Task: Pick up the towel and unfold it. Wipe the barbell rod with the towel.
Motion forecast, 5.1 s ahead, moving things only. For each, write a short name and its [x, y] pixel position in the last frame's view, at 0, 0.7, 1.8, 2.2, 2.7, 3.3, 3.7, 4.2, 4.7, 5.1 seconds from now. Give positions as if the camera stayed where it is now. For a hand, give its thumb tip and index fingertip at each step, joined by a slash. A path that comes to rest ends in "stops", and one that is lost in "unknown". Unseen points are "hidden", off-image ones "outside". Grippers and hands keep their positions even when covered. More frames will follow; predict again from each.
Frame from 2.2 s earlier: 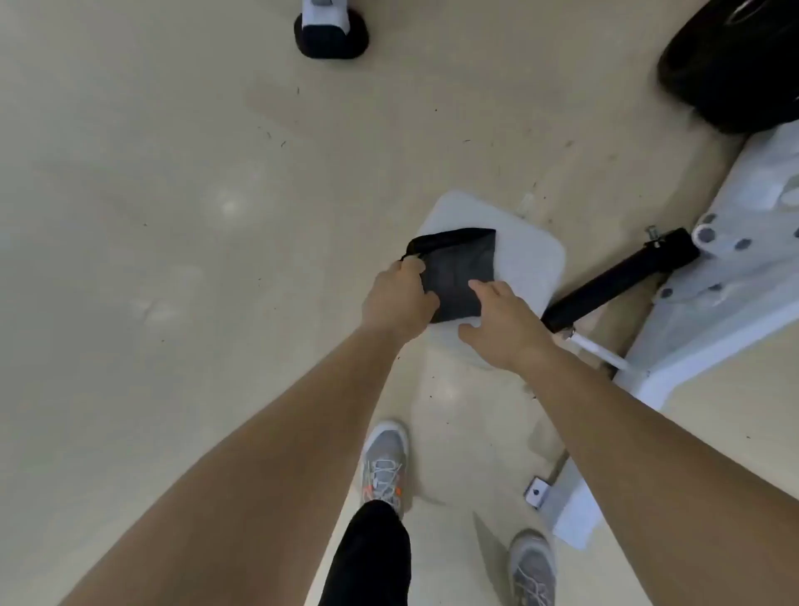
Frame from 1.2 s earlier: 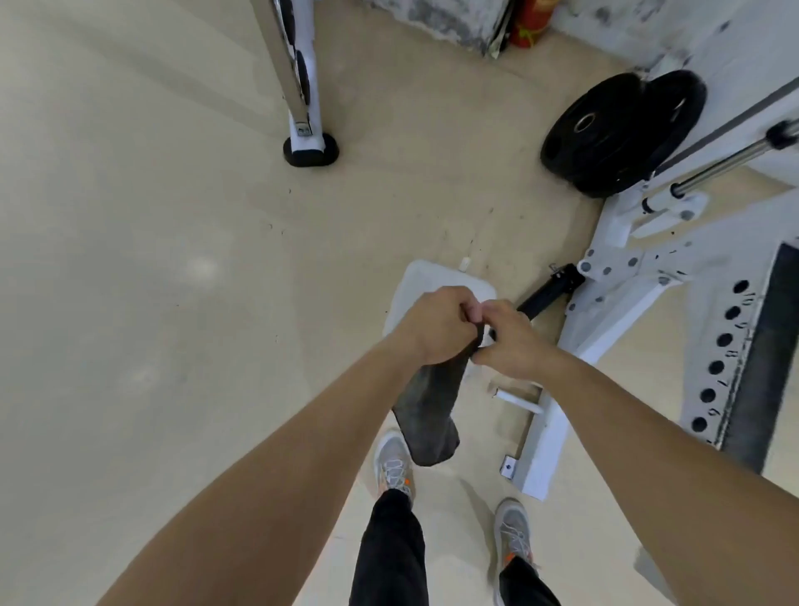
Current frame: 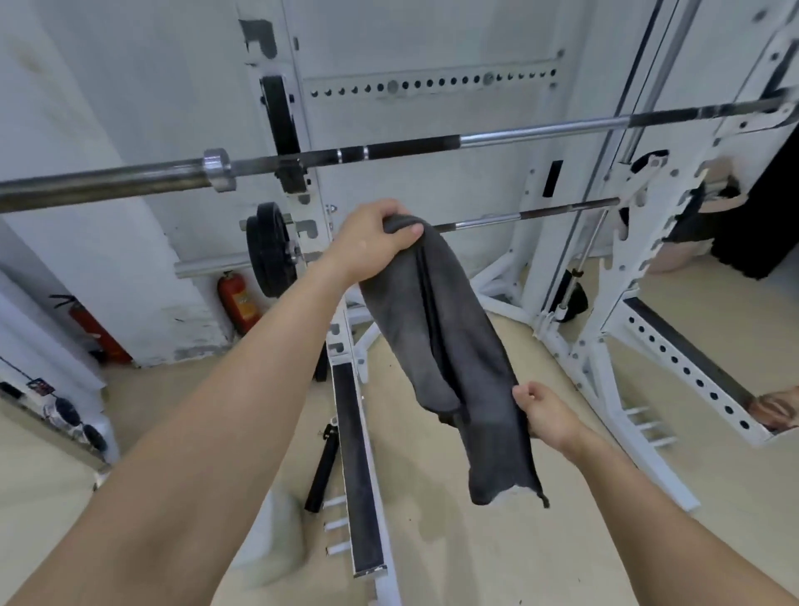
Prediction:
gray and green towel: [449, 350] [425, 112] [472, 166] [427, 170] [383, 177] [388, 171] [300, 125] [270, 163] [272, 176] [276, 179]
left hand: [420, 225]/[415, 231] [329, 55]/[326, 43] [465, 123]/[448, 150] [419, 160]/[405, 150] [361, 166]/[351, 156] [322, 162]/[319, 155] [245, 93]/[248, 84] [244, 177]/[254, 171] [253, 171]/[259, 174] [243, 171]/[250, 169]
right hand: [511, 382]/[513, 405] [492, 27]/[498, 31] [494, 152]/[502, 143] [428, 151]/[435, 147] [385, 164]/[382, 152] [338, 166]/[345, 153] [291, 99]/[278, 87] [242, 157]/[232, 157] [242, 159]/[228, 147] [238, 156]/[244, 156]

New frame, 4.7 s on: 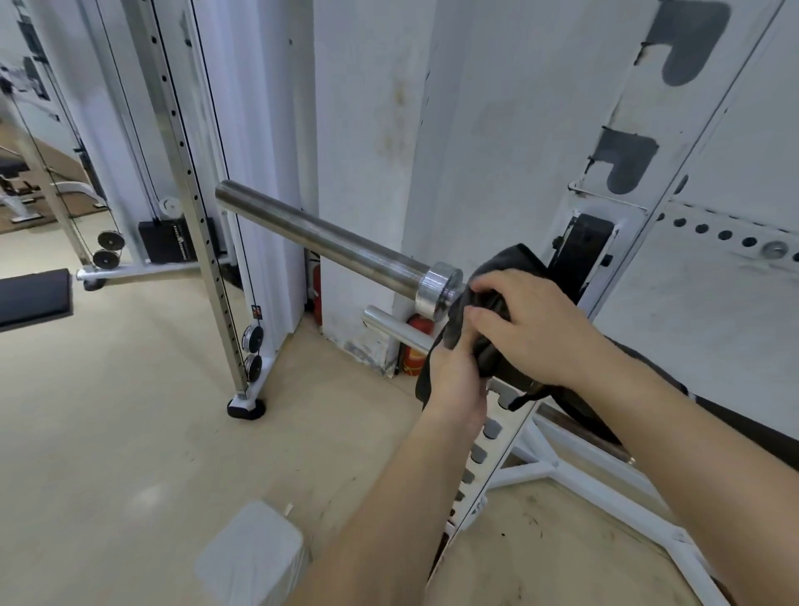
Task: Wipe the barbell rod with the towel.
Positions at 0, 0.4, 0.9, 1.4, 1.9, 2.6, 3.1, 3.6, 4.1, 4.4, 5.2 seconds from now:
gray and green towel: [499, 335] [505, 337] [490, 323] [525, 340] [538, 333] [533, 329] [775, 461] outside outside outside outside
left hand: [479, 316]/[488, 316] [467, 307]/[481, 304] [445, 310]/[443, 276] [508, 290]/[484, 293] [521, 316]/[514, 292] [481, 298]/[499, 289] [783, 423]/[749, 391] [761, 492]/[746, 394] outside outside outside
right hand: [469, 309]/[466, 276] [471, 293]/[482, 290] [469, 298]/[479, 293] [522, 331]/[512, 300] [564, 364]/[557, 358] [549, 339]/[535, 331] outside [739, 441]/[770, 417] outside outside outside

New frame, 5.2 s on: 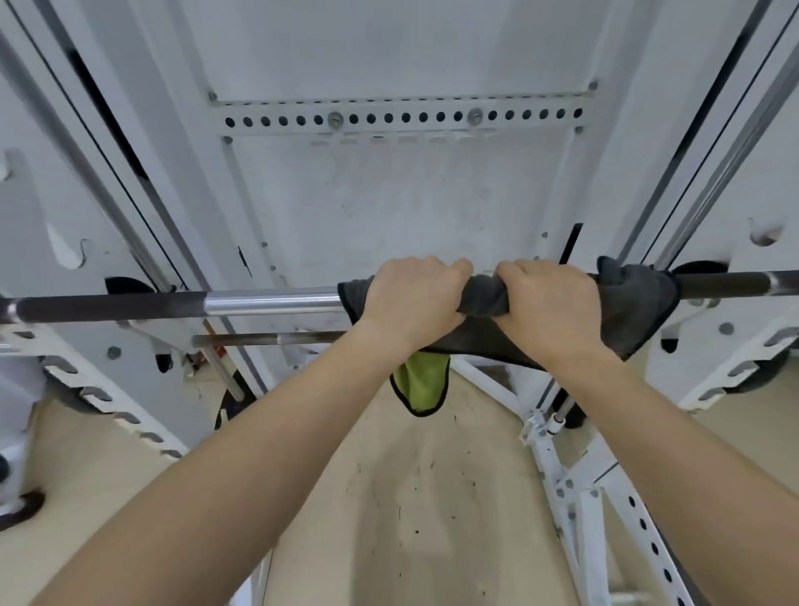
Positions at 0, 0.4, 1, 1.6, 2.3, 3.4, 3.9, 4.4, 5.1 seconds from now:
gray and green towel: [489, 322] [338, 338] [632, 322] [733, 315] [766, 323] outside [760, 343] outside outside
left hand: [454, 293]/[446, 283] [278, 309]/[254, 301] [629, 286]/[614, 279] [705, 282]/[704, 272] [780, 283]/[754, 276] outside [798, 287]/[781, 268] outside outside
right hand: [503, 302]/[517, 298] [320, 310]/[312, 301] [673, 293]/[684, 289] [714, 294]/[734, 289] outside outside outside outside outside

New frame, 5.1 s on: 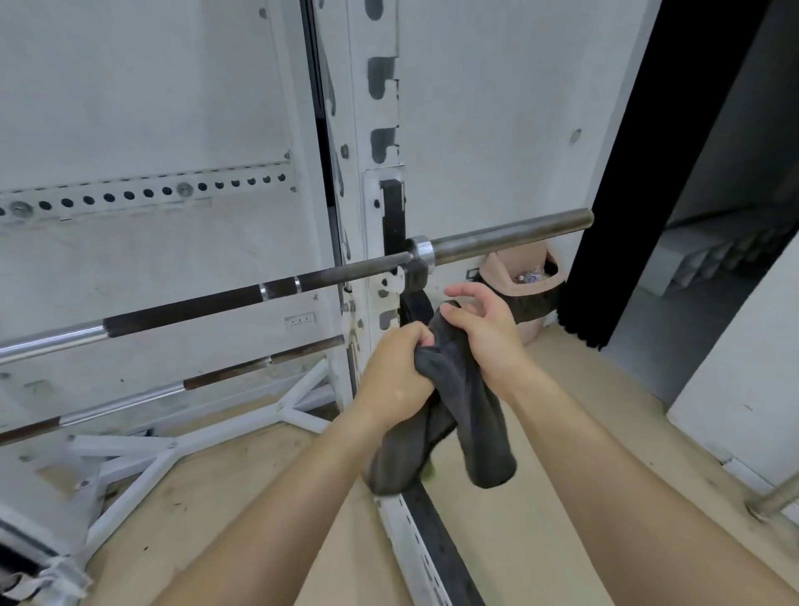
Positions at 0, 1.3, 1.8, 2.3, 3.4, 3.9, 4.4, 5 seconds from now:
gray and green towel: [447, 394] [565, 283] [503, 247] [485, 257] [511, 254] [530, 250] [513, 248] [521, 248]
left hand: [434, 360]/[426, 359] [517, 229]/[494, 230] [490, 213]/[461, 200] [450, 259]/[444, 241] [455, 257]/[449, 238] [509, 252]/[496, 234] [468, 255]/[468, 241] [515, 255]/[504, 248]
right hand: [443, 308]/[443, 295] [593, 213]/[614, 222] [510, 198]/[512, 199] [474, 254]/[473, 236] [478, 252]/[477, 240] [516, 244]/[517, 228] [517, 252]/[512, 239] [516, 232]/[522, 225]

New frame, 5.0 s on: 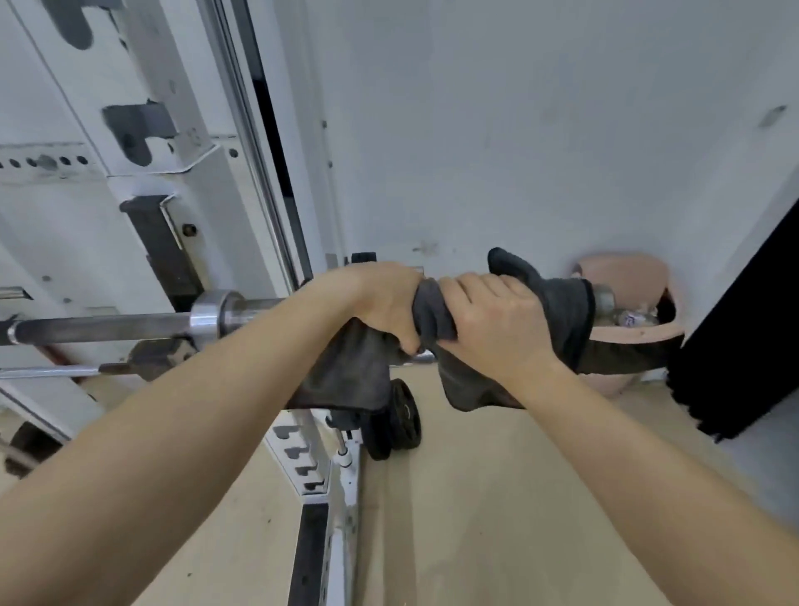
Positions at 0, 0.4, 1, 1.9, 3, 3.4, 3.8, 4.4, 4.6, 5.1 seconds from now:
gray and green towel: [437, 337] [501, 337] [405, 335] [546, 367] [565, 335] [442, 337] [408, 343] outside outside hidden
left hand: [411, 351]/[412, 329] [460, 313]/[461, 304] [348, 352]/[325, 301] [601, 335]/[562, 294] [569, 317]/[541, 288] [376, 333]/[363, 301] [264, 324]/[265, 309] outside outside unknown
right hand: [436, 305]/[455, 294] [486, 334]/[506, 309] [354, 336]/[361, 299] [590, 338]/[593, 291] [590, 348]/[595, 282] [406, 330]/[412, 291] [303, 333]/[297, 293] outside outside unknown

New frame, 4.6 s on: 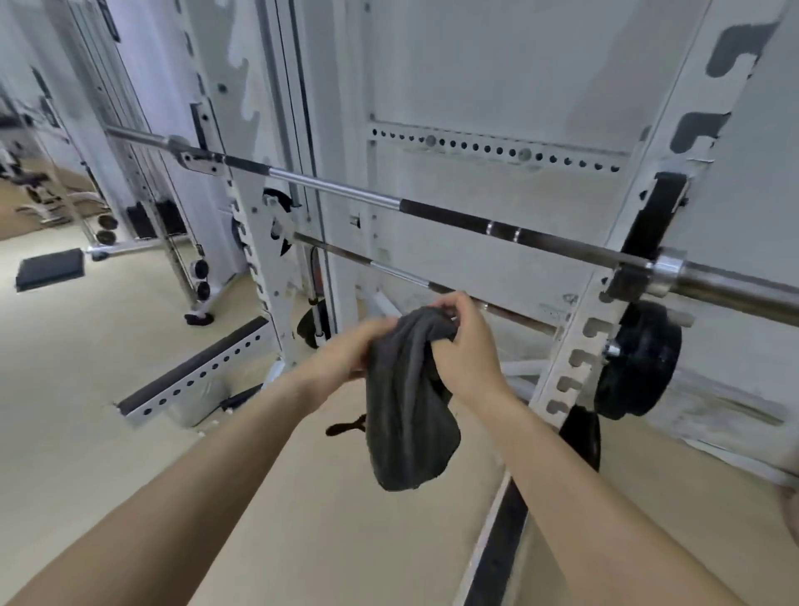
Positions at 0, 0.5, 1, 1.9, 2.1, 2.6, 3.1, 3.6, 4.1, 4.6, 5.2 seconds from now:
gray and green towel: [409, 397] [195, 351] [95, 268] [65, 183] [88, 155] [155, 148] [134, 143] [151, 151] [139, 146] [154, 153] [137, 146]
left hand: [401, 326]/[409, 347] [193, 289]/[190, 281] [72, 212]/[92, 201] [44, 157]/[41, 159] [60, 127]/[60, 133] [143, 128]/[152, 126] [125, 142]/[135, 134] [144, 149]/[155, 143] [136, 143]/[136, 136] [148, 152]/[158, 146] [130, 144]/[133, 135]
right hand: [435, 336]/[429, 310] [200, 357]/[206, 303] [118, 257]/[125, 262] [91, 154]/[108, 154] [105, 127]/[117, 124] [144, 131]/[165, 128] [129, 143]/[141, 136] [154, 149]/[169, 142] [139, 142]/[147, 139] [161, 150]/[173, 142] [133, 137]/[137, 133]

